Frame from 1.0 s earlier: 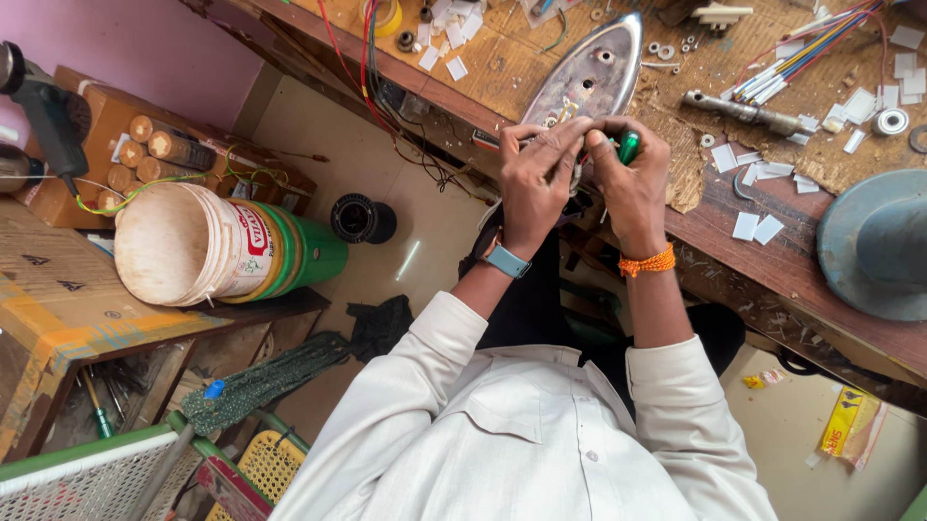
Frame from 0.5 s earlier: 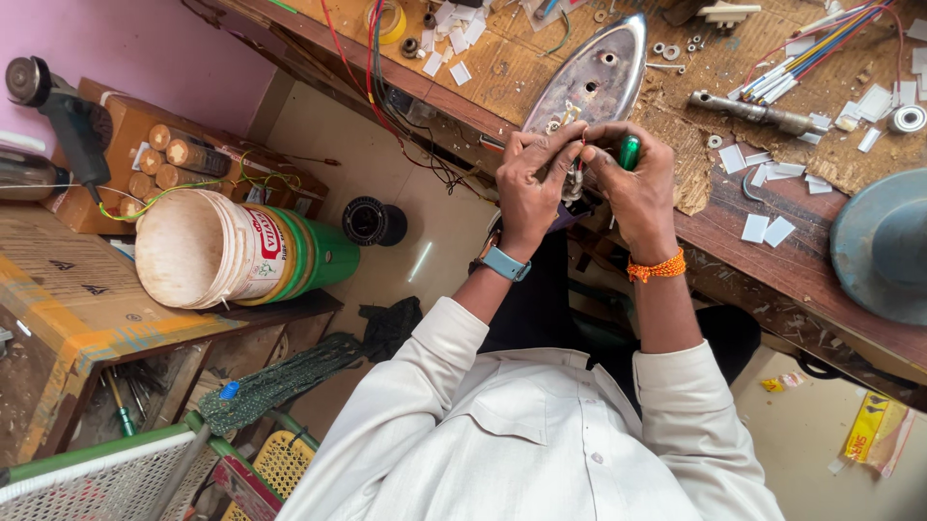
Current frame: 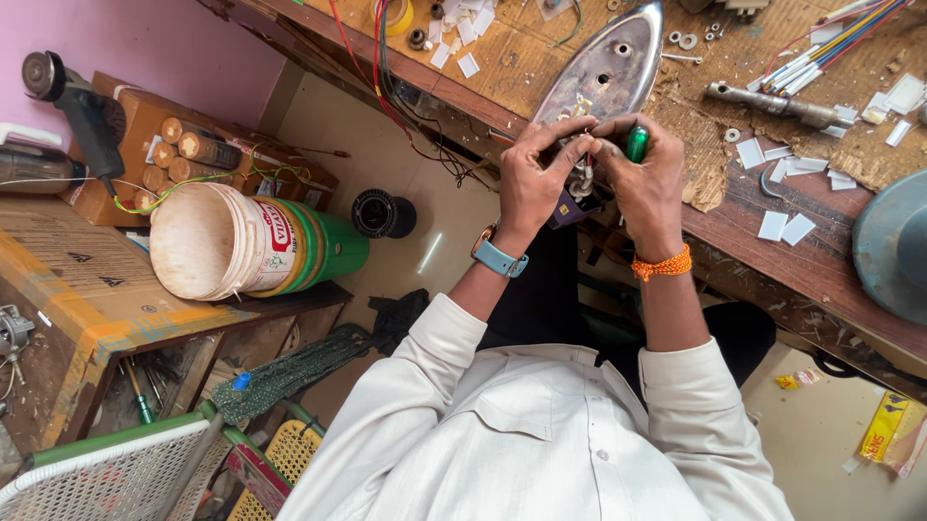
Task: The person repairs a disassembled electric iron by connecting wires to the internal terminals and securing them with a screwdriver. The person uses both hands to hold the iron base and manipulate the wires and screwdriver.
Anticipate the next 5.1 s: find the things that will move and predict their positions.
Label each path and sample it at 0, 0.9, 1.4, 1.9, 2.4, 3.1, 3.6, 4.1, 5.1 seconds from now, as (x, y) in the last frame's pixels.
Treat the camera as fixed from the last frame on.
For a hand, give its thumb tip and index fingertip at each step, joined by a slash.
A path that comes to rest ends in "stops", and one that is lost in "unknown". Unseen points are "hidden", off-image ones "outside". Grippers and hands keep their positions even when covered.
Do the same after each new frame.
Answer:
metal iron base: (601, 87) (599, 83) (604, 124) (586, 115) (589, 135) (669, 64) stops
green-handled screwdriver: (636, 145) (627, 141) (626, 135) (640, 134) (650, 134) (755, 87) (731, 207) (660, 229) (603, 227)
purple plastic iron handle: (566, 211) (566, 211) (566, 211) (566, 211) (550, 211) (521, 225) (554, 194) (567, 178) (577, 114)
small white plastic part: (743, 4) (743, 4) hidden hidden hidden (475, 199) (503, 143) (513, 118) (523, 62)
left hand: (587, 141)/(586, 120) (591, 126)/(586, 99) unknown
right hand: (590, 141)/(596, 133) (579, 138)/(605, 132) (578, 136)/(607, 131) (593, 125)/(613, 123) (605, 120)/(623, 110) (713, 69)/(756, 51) (698, 180)/(689, 175) (637, 197)/(623, 202) (591, 214)/(603, 217)

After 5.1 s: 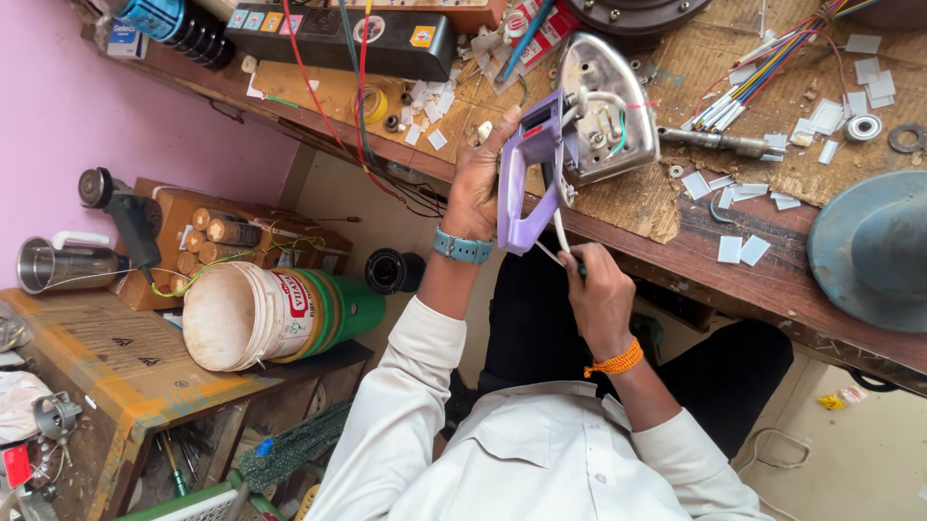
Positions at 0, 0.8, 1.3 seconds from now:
green-handled screwdriver: (577, 266) (680, 152) (664, 134)
purple plastic iron handle: (532, 171) (541, 188) (554, 189)
small white plastic part: (484, 130) (496, 146) (503, 141)
left hand: (514, 109)/(517, 113) (518, 129)/(531, 132) (529, 127)/(530, 136)
right hand: (563, 255)/(575, 257) (644, 138)/(636, 135) (620, 119)/(622, 119)

